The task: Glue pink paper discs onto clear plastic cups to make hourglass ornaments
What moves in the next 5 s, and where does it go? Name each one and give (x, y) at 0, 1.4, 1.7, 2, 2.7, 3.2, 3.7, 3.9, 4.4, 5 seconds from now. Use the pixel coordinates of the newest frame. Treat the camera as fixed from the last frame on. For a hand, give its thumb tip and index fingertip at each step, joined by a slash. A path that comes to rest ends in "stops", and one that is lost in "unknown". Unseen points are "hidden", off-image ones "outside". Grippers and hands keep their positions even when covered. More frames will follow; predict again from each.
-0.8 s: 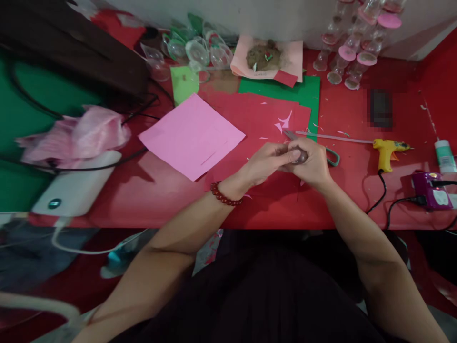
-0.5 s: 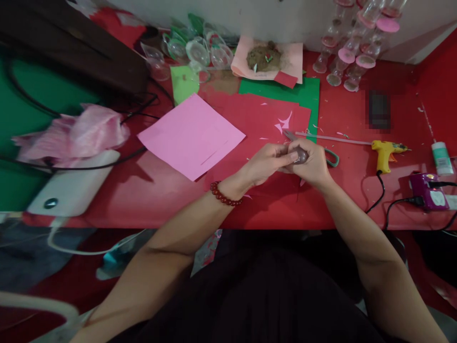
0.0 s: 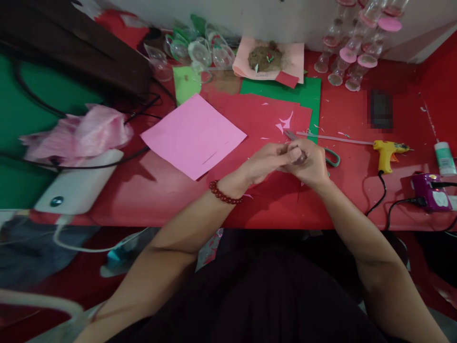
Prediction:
left hand: (304, 151)/(300, 162) (298, 160)/(288, 165) (296, 156)/(283, 166) (303, 160)/(294, 154) (305, 151)/(293, 151) (299, 151)/(296, 151) (298, 152)/(296, 148) (293, 148)/(296, 156) (292, 147)/(290, 156) (298, 145)/(293, 152)
right hand: (284, 161)/(290, 157) (287, 164)/(292, 159) (290, 166)/(291, 158) (291, 162)/(298, 144) (284, 156)/(289, 152) (288, 157)/(292, 153) (291, 158)/(293, 148) (287, 158)/(291, 151) (282, 162)/(285, 152) (286, 158)/(291, 148)

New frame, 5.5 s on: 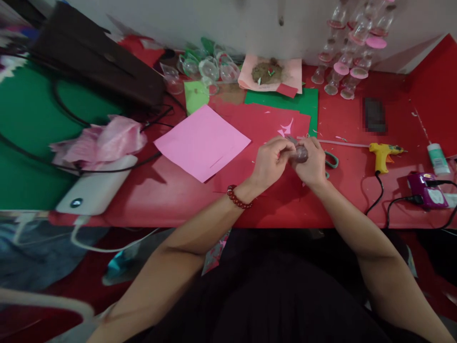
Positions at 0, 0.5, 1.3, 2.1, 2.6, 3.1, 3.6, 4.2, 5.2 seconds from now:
clear plastic cup: (301, 153) (300, 152) (310, 145) (304, 150) (310, 149) (285, 139) (295, 147) (295, 140) (282, 133)
left hand: (289, 152)/(293, 157) (285, 153)/(291, 158) (294, 155)/(299, 162) (191, 240)/(198, 240) (305, 163)/(322, 142) (275, 122)/(290, 137) (307, 160)/(300, 140) (302, 153)/(294, 133) (291, 139)/(283, 126)
right hand: (291, 156)/(295, 150) (286, 157)/(293, 151) (299, 146)/(304, 141) (290, 147)/(295, 147) (316, 120)/(298, 142) (292, 141)/(293, 134) (295, 141)/(298, 145) (293, 141)/(300, 140) (314, 134)/(316, 149)

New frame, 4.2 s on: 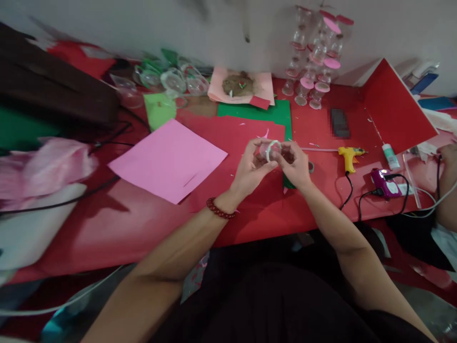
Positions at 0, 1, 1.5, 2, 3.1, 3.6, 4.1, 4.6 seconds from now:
clear plastic cup: (270, 152) (257, 146) (240, 139) (231, 134) (262, 142) (261, 146) stops
yellow hot glue gun: (350, 154) (350, 154) (348, 154) hidden (300, 139) (290, 147) stops
left hand: (277, 163)/(268, 145) (266, 151)/(257, 139) (257, 141)/(238, 129) (240, 130)/(230, 131) (255, 142)/(254, 136) (254, 142)/(259, 137) stops
right hand: (268, 152)/(276, 150) (288, 144)/(292, 157) (341, 161)/(353, 157) unknown

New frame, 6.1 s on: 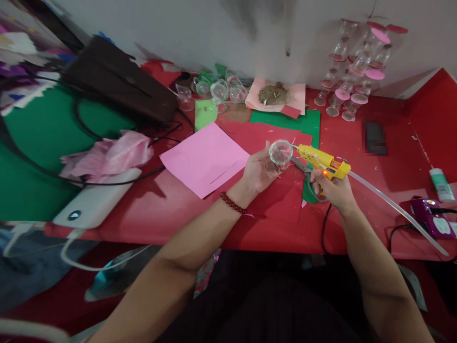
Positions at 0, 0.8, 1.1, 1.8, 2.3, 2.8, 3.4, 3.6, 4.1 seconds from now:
clear plastic cup: (281, 154) (276, 149) (276, 148) (275, 145) (275, 144) (277, 144) (282, 148) (283, 149) (287, 153)
yellow hot glue gun: (323, 162) (320, 163) (319, 163) (316, 166) (313, 168) (311, 170) (311, 171) (312, 170) (314, 168)
left hand: (270, 142)/(280, 146) (265, 138)/(277, 142) (265, 136)/(277, 136) (264, 137)/(276, 132) (267, 137)/(274, 137) (271, 137)/(272, 144) (273, 141)/(278, 147) (275, 142)/(279, 148) (279, 145)/(283, 150)
right hand: (310, 166)/(314, 181) (307, 168)/(314, 182) (305, 169)/(313, 182) (301, 173)/(312, 185) (299, 177)/(310, 189) (295, 179)/(308, 189) (294, 181)/(307, 190) (294, 180)/(306, 189) (297, 178)/(308, 189)

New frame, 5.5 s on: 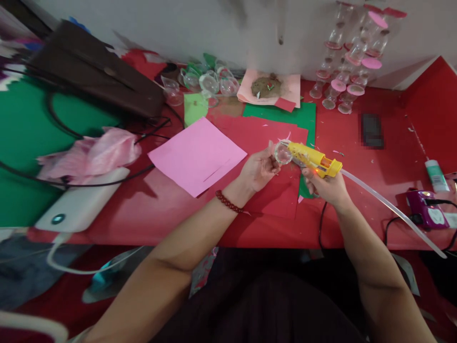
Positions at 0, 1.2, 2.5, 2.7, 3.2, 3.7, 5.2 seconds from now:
clear plastic cup: (283, 152) (272, 145) (282, 145) (274, 139) (264, 135) (273, 138) (279, 141)
yellow hot glue gun: (314, 160) (328, 149) (342, 158) stops
small red paper square: (285, 104) (285, 104) (285, 104) (285, 104) (287, 99) (294, 137) (280, 140)
left hand: (274, 143)/(276, 149) (264, 139)/(270, 142) (274, 136)/(273, 145) (262, 131)/(266, 140) (251, 129)/(259, 133) (261, 130)/(265, 132) (281, 147)/(269, 129)
right hand: (296, 169)/(309, 183) (323, 146)/(318, 165) (340, 164)/(353, 152) (321, 142)/(321, 140) (295, 104)/(292, 104) (303, 139)/(304, 137) (283, 149)/(284, 142)

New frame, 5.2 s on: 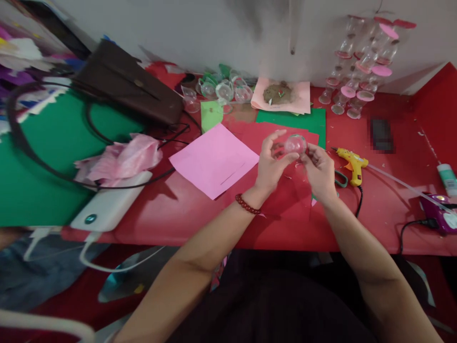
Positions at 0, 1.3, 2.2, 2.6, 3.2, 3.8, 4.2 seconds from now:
left hand: (298, 151)/(285, 134) (297, 151)/(291, 141) (292, 149)/(289, 147) (294, 150)/(289, 144) (290, 150)/(284, 150) (292, 149)/(287, 148) (289, 150)/(283, 150)
right hand: (298, 154)/(298, 146) (294, 152)/(301, 147) (308, 145)/(307, 147) (304, 149)/(311, 142) (295, 155)/(303, 147) (297, 155)/(303, 148) (292, 160)/(301, 149)

